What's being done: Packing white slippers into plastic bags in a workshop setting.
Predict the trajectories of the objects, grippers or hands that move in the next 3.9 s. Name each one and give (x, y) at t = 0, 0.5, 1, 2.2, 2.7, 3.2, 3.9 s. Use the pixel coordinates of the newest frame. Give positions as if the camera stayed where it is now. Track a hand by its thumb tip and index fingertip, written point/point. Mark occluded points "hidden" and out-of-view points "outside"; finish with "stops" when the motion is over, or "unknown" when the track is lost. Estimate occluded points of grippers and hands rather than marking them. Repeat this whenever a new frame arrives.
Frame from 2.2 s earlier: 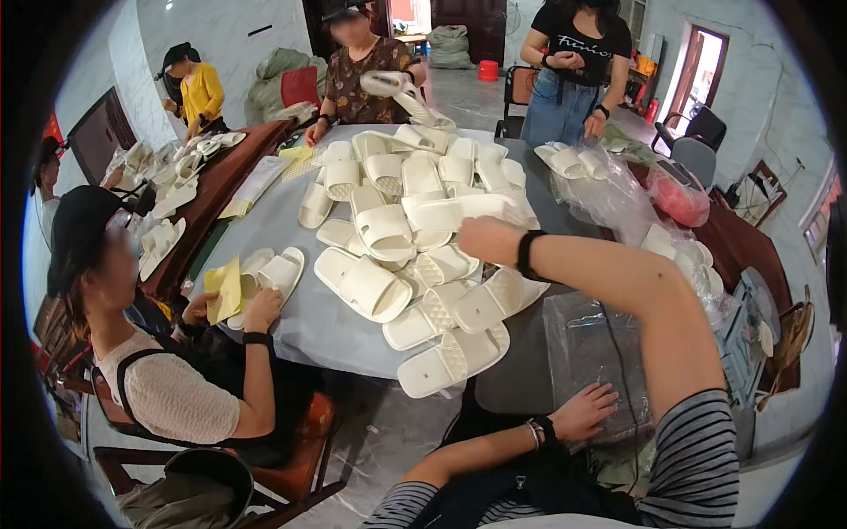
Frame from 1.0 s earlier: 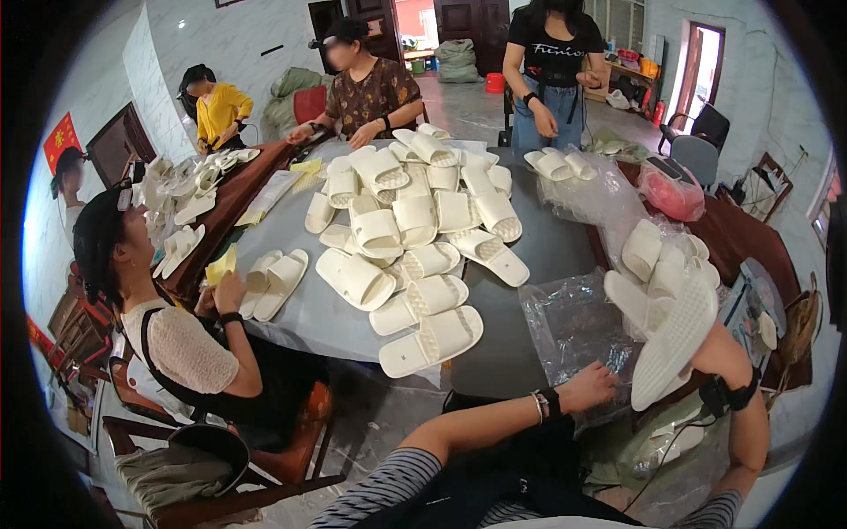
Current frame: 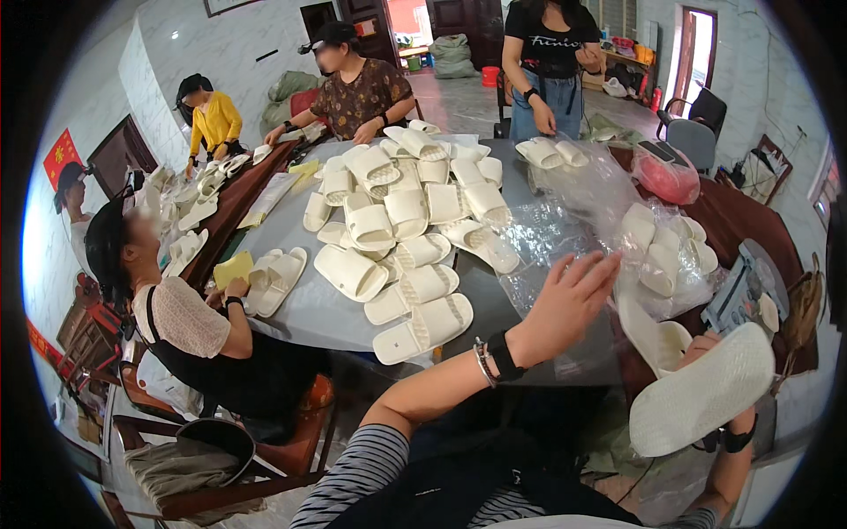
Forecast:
pair of white slippers: (688, 370) (600, 333) (583, 340) (581, 325) (546, 310) (532, 299) (557, 294)
clear plastic bag: (549, 258) (526, 271) (524, 273) (533, 286) (527, 288) (523, 293) (553, 290)
left hand: (575, 307)/(610, 269) (554, 325)/(573, 280) (555, 351)/(574, 310) (561, 355)/(587, 304) (551, 358)/(581, 315) (553, 363)/(583, 327) (555, 372)/(577, 333)
right hand: (701, 357)/(699, 356) (607, 340)/(608, 330) (595, 341)/(600, 321) (588, 354)/(591, 335) (577, 356)/(588, 326) (559, 327)/(560, 315) (576, 327)/(577, 312)

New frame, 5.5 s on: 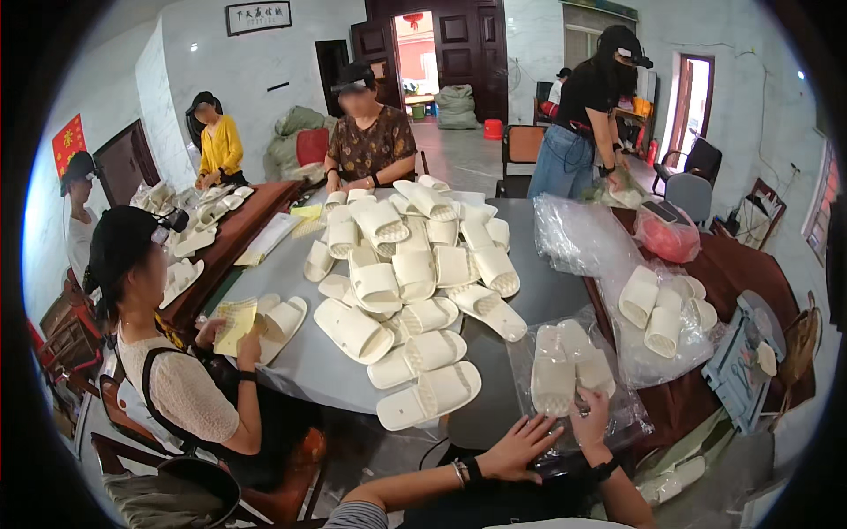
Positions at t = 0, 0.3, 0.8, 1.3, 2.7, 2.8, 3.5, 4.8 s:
pair of white slippers: (569, 366) (568, 369) (564, 363) (564, 363) (584, 416) (585, 415) (591, 425) hidden
clear plastic bag: (576, 384) (577, 384) (570, 373) (560, 383) (582, 423) (583, 422) (594, 427) hidden
left hand: (541, 476)/(562, 427) (523, 484)/(562, 438) (515, 426)/(530, 412) (517, 437)/(517, 433) (544, 470)/(575, 440) (550, 461)/(578, 429) (595, 447)/(602, 423) (519, 456)/(531, 428)
right hand: (573, 405)/(580, 388) (571, 414)/(576, 394) (638, 457)/(629, 419) (616, 430)/(619, 431) (609, 445)/(589, 443) (611, 442)/(591, 439) unknown

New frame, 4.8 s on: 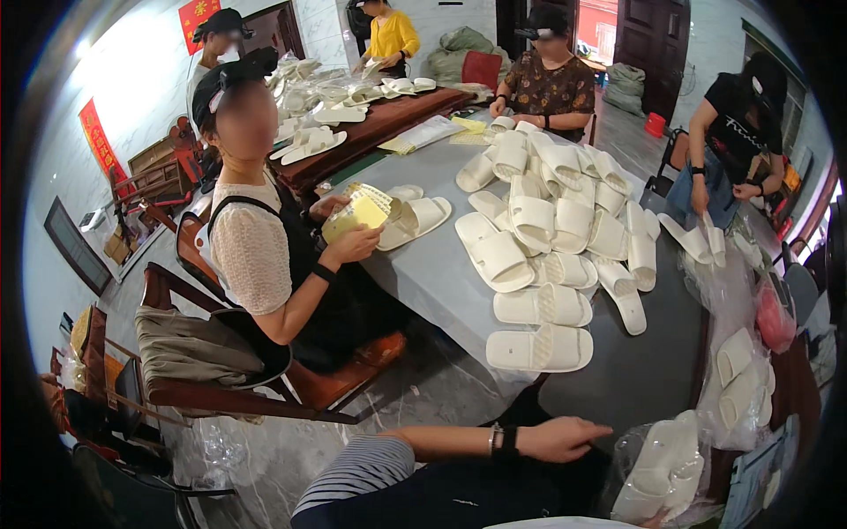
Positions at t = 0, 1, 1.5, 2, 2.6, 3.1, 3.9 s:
clear plastic bag: hidden hidden hidden hidden (726, 427) (719, 411) (721, 409)
left hand: (585, 447)/(610, 426) outside/(640, 520) (610, 527)/(653, 509) outside/(643, 528) (637, 504)/(657, 504) (680, 429)/(688, 425) (642, 443)/(642, 429)

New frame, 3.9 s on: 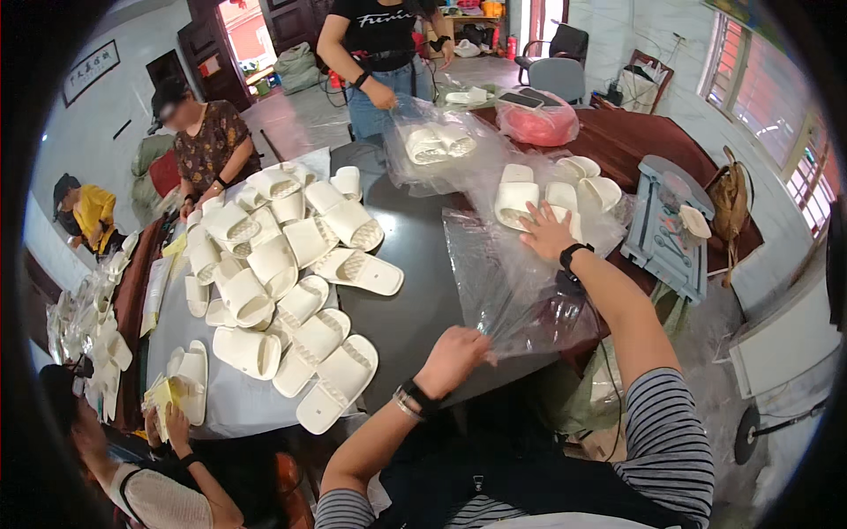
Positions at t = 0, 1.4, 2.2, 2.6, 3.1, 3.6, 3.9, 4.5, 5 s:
clear plastic bag: (516, 284) (379, 324) (412, 368) (373, 364) (373, 364) (373, 364) (373, 364) (385, 341) (374, 319)
white slipper: (300, 303) (300, 303) (300, 303) (300, 303) (441, 238) (442, 310) (459, 310) (408, 237) (498, 393)
white slipper: (359, 271) (359, 271) (359, 271) (344, 267) (387, 271) (387, 271) (414, 271) (419, 205) (496, 360)
left hand: (494, 358)/(478, 352) (393, 420)/(367, 400) (463, 387)/(464, 356) (465, 387)/(468, 358) (465, 388)/(468, 359) (461, 393)/(469, 370) (462, 394)/(469, 367) (452, 354)/(451, 339) (434, 348)/(437, 315)
right hand: (524, 238)/(523, 220) (473, 323)/(457, 313) (376, 308)/(371, 298) (339, 258)/(344, 252) (426, 209)/(425, 209) (447, 281)/(441, 283) (454, 287)/(450, 280) (462, 250)/(464, 226) (559, 394)/(550, 363)

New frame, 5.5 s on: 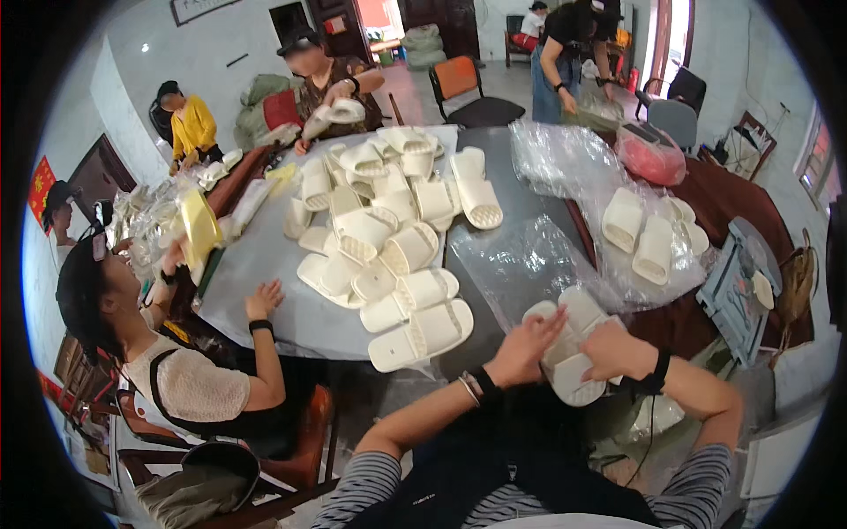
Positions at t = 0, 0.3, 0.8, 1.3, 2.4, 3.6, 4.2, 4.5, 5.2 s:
clear plastic bag: (523, 275) (510, 280) (510, 268) (510, 272) (563, 279) (515, 306) (504, 309) (502, 316) (712, 351)
white slipper: (561, 354) (533, 329) (520, 321) (514, 307) (505, 293) (497, 314) (502, 332) (502, 333) (694, 359)
white slipper: (592, 324) (560, 306) (558, 295) (556, 288) (542, 262) (543, 295) (546, 320) (548, 320) (712, 365)
left hand: (536, 363)/(565, 313) (549, 365)/(571, 314) (539, 368)/(564, 323) (554, 368)/(579, 319) (547, 390)/(586, 348) (479, 375)/(489, 372) (482, 351)/(480, 363) (480, 350)/(484, 362) (549, 372)/(555, 351)
right hand: (586, 378)/(595, 356) (564, 356)/(567, 326) (565, 341)/(576, 310) (563, 317)/(565, 304) (534, 309)/(534, 283) (586, 371)/(587, 359) (551, 329)/(562, 307) (515, 346)/(530, 328) (722, 368)/(721, 368)

